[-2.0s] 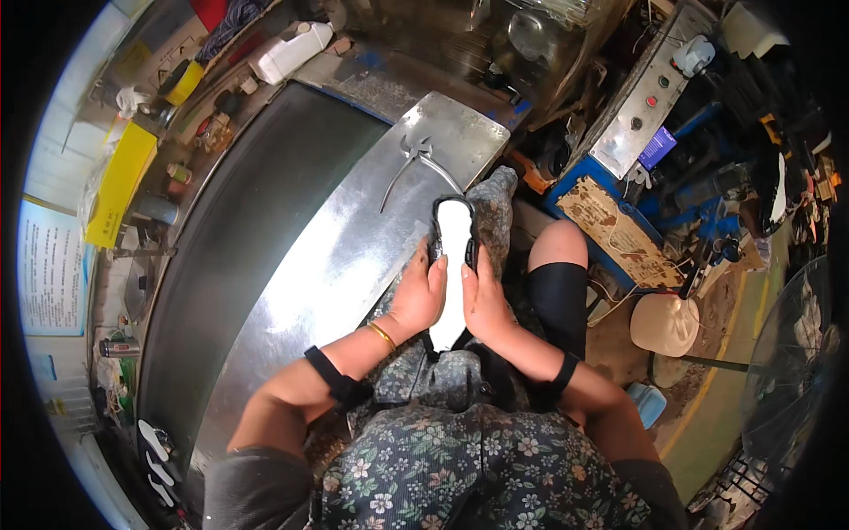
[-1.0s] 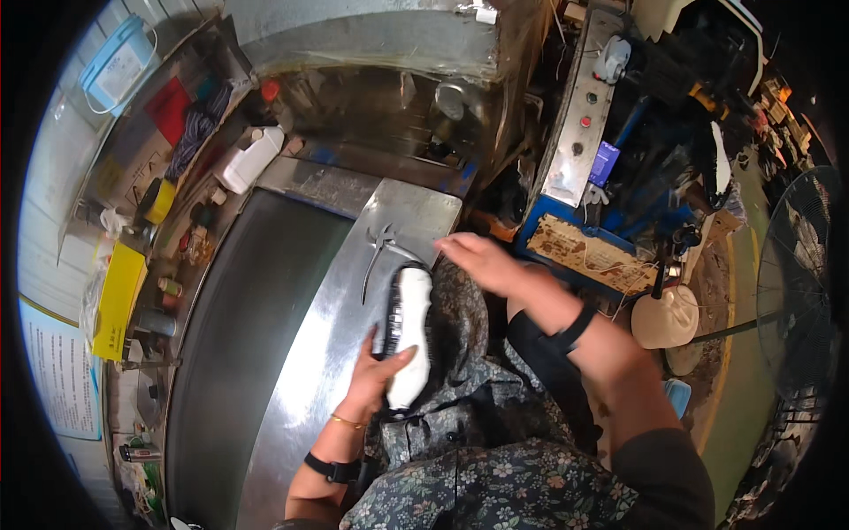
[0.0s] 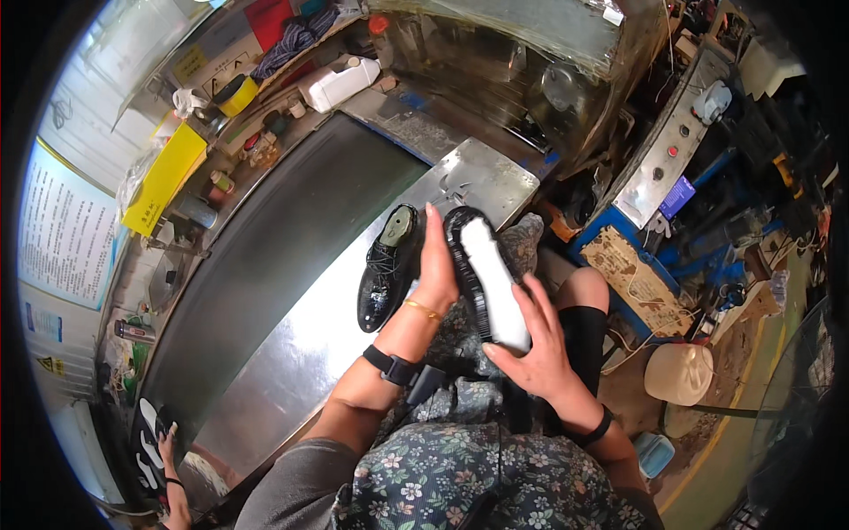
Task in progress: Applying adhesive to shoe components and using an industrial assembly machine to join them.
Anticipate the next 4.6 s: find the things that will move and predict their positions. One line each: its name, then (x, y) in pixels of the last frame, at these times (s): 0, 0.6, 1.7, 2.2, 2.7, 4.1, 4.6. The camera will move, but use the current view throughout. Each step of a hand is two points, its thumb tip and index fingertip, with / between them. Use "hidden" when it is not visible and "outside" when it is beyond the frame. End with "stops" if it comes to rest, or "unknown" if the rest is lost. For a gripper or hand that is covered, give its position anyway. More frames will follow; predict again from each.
black leather shoe with white insole: (389, 268) (389, 268) (555, 228) (791, 220) (785, 217) (793, 186) (792, 189)
black leather shoe with white insole: (486, 278) (559, 330) (512, 114) stops
left hand: (434, 208)/(477, 220) (533, 334)/(541, 286) (482, 304)/(479, 264) (456, 330)/(458, 319) (464, 341)/(470, 332) (478, 338)/(475, 330) (481, 338)/(477, 329)
right hand: (503, 343)/(521, 290) (584, 335)/(564, 311) (562, 286)/(575, 235) (774, 253)/(791, 224) (757, 233)/(773, 220) (773, 195)/(786, 184) (773, 196)/(784, 185)

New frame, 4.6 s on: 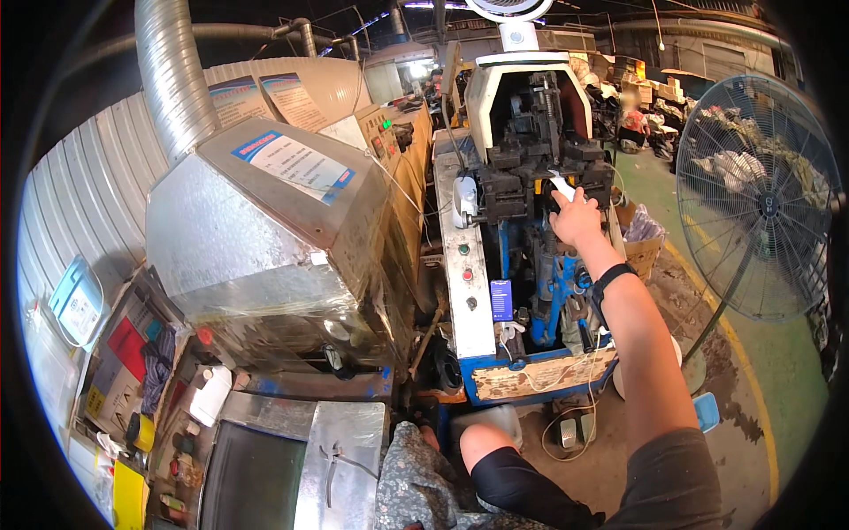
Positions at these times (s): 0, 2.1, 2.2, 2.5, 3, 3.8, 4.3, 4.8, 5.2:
black leather shoe with white insole: (561, 192) (529, 297) (507, 319) (379, 516) (381, 499) (334, 362) stops
left hand: outside (429, 517)/(424, 502) (426, 510)/(420, 494) (329, 489)/(356, 487) outside/(309, 524) outside/(317, 524) outside outside outside
right hand: (555, 217)/(557, 193) (526, 355)/(547, 313) (511, 379)/(536, 335) outside/(401, 492) (404, 484)/(397, 471) outside (426, 526)/(416, 522) stops

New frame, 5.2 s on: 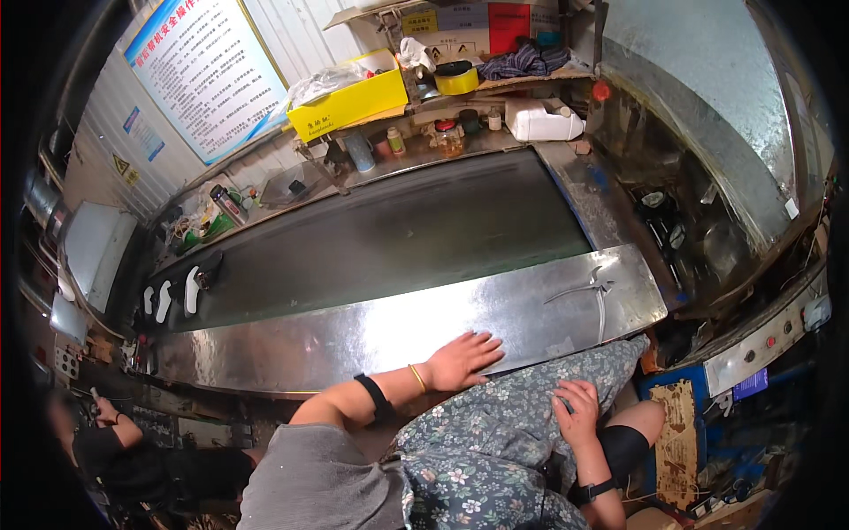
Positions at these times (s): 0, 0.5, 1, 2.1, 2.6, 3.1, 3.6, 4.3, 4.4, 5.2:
black leather shoe with white insole: hidden (221, 351) (351, 335) (606, 432) (588, 413) (582, 406) (576, 400) (587, 379) (592, 377) hidden
left hand: (484, 377)/(500, 348) (362, 324)/(343, 295) (383, 343)/(380, 324) (630, 364)/(628, 381) (592, 381)/(598, 363) (591, 381)/(594, 364) (577, 349)/(562, 357) (560, 332)/(580, 353) (562, 328)/(584, 348) (545, 406)/(547, 404)
right hand: (555, 401)/(558, 393) (556, 403)/(559, 395) (556, 397)/(558, 390) (600, 401)/(614, 387) (598, 412)/(576, 410) (579, 404)/(583, 409) (582, 393)/(589, 393) (604, 373)/(592, 363) (609, 372)/(596, 361) unknown

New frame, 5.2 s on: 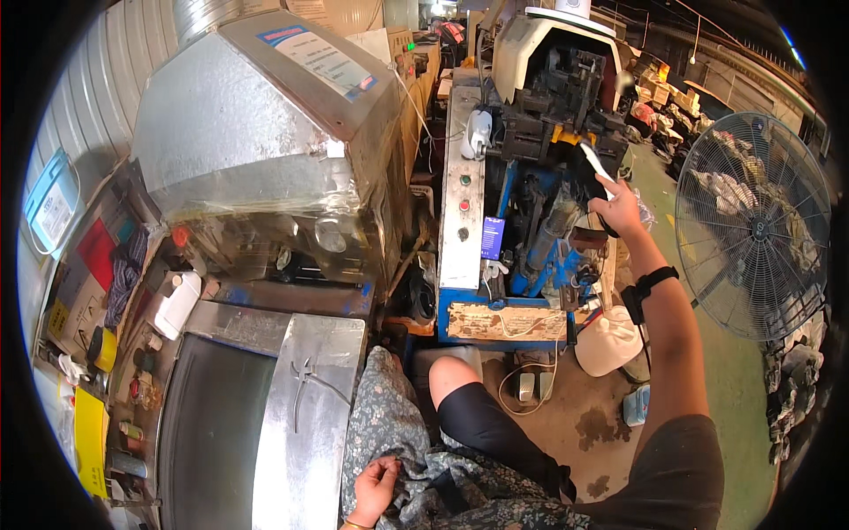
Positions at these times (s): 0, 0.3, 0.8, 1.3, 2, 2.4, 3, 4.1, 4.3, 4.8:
black leather shoe with white insole: (596, 176) (583, 180) (580, 175) (571, 152) (576, 142) (577, 145) (580, 144) (582, 156) (578, 165) (416, 358)
left hand: (393, 467)/(394, 463) (390, 462)/(397, 463) (390, 459)/(398, 460) (377, 457)/(381, 461) (380, 457)/(384, 460) (381, 456)/(385, 456) (382, 457)/(382, 454) (388, 456)/(390, 455) (388, 454)/(390, 454) (349, 396)/(364, 382)
right hand: (593, 206)/(595, 178) (573, 218)/(580, 188) (570, 211)/(578, 184) (560, 182)/(567, 158) (564, 171)/(571, 148) (564, 172)/(571, 148) (567, 158)/(577, 138) (569, 186)/(580, 160) (576, 195)/(592, 171) (436, 418)/(452, 365)

